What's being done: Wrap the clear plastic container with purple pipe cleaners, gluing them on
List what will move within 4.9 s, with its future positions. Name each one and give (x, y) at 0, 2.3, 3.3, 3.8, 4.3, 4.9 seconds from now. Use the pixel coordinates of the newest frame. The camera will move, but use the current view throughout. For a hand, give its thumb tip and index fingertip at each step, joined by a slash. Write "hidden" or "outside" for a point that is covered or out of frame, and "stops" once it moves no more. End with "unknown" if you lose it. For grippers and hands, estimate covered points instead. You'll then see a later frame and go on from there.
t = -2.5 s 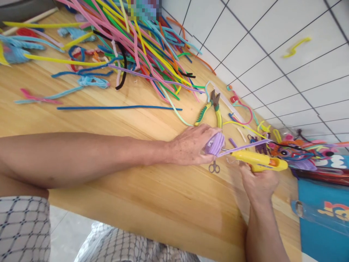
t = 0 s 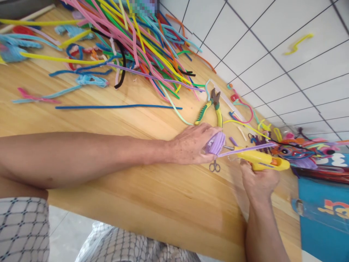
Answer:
yellow hot glue gun: (262, 161) (307, 198) stops
left hand: (213, 156)/(221, 132) (215, 159)/(223, 139) stops
right hand: (243, 160)/(243, 163) (267, 175)/(292, 162) (225, 144)/(229, 143) (223, 143)/(226, 142) stops

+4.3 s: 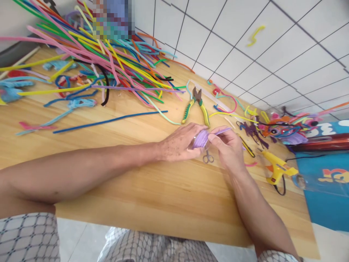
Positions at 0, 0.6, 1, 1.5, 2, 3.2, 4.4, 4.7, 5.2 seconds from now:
left hand: (201, 150)/(209, 132) (199, 153)/(210, 132) (198, 153)/(210, 132) (202, 152)/(210, 132) (203, 159)/(210, 131) (207, 147)/(207, 135) (203, 147)/(205, 136) stops

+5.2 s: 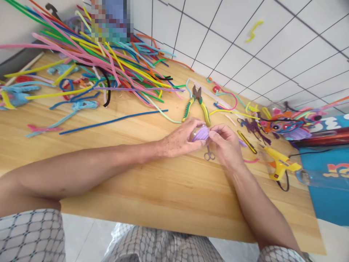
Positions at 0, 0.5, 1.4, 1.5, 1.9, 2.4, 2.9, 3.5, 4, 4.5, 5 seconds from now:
left hand: (204, 144)/(207, 128) (206, 143)/(205, 131) (204, 142)/(205, 131) (205, 142)/(205, 130) (204, 141)/(204, 130) (206, 141)/(204, 129) (205, 140)/(205, 130) (201, 135)/(201, 125) (200, 135)/(202, 125) (200, 134)/(201, 121) (199, 135)/(203, 123)
right hand: (207, 132)/(211, 132) (207, 133)/(211, 133) (207, 132)/(211, 133) (207, 132)/(211, 133) (207, 131)/(210, 133) (206, 132)/(210, 134) (205, 132)/(209, 135) (207, 136)/(205, 130) (205, 136)/(204, 130) (203, 139)/(204, 128) (203, 139)/(203, 128)

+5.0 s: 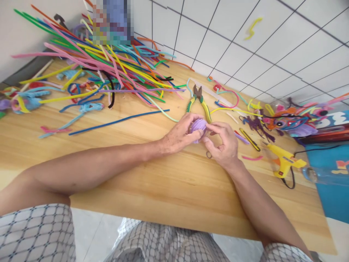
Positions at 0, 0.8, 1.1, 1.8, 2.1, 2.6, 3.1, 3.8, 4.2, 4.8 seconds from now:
right hand: (204, 137)/(204, 126) (199, 139)/(205, 126) (198, 140)/(204, 127) stops

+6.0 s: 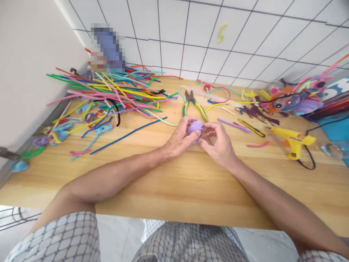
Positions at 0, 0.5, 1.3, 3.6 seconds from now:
yellow hot glue gun: (293, 140) (293, 140) (293, 140) (266, 123)
left hand: (199, 132)/(196, 122) (199, 134)/(197, 123) (200, 135)/(198, 124) (204, 141)/(203, 122)
right hand: (198, 138)/(203, 126) (197, 139)/(203, 127) (199, 140)/(203, 128) (243, 130)/(251, 131)

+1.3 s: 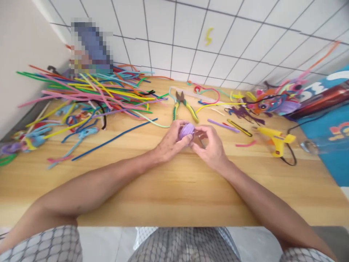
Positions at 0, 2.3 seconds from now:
yellow hot glue gun: (277, 139) (251, 123)
right hand: (190, 142)/(194, 130) (231, 130)/(239, 131)

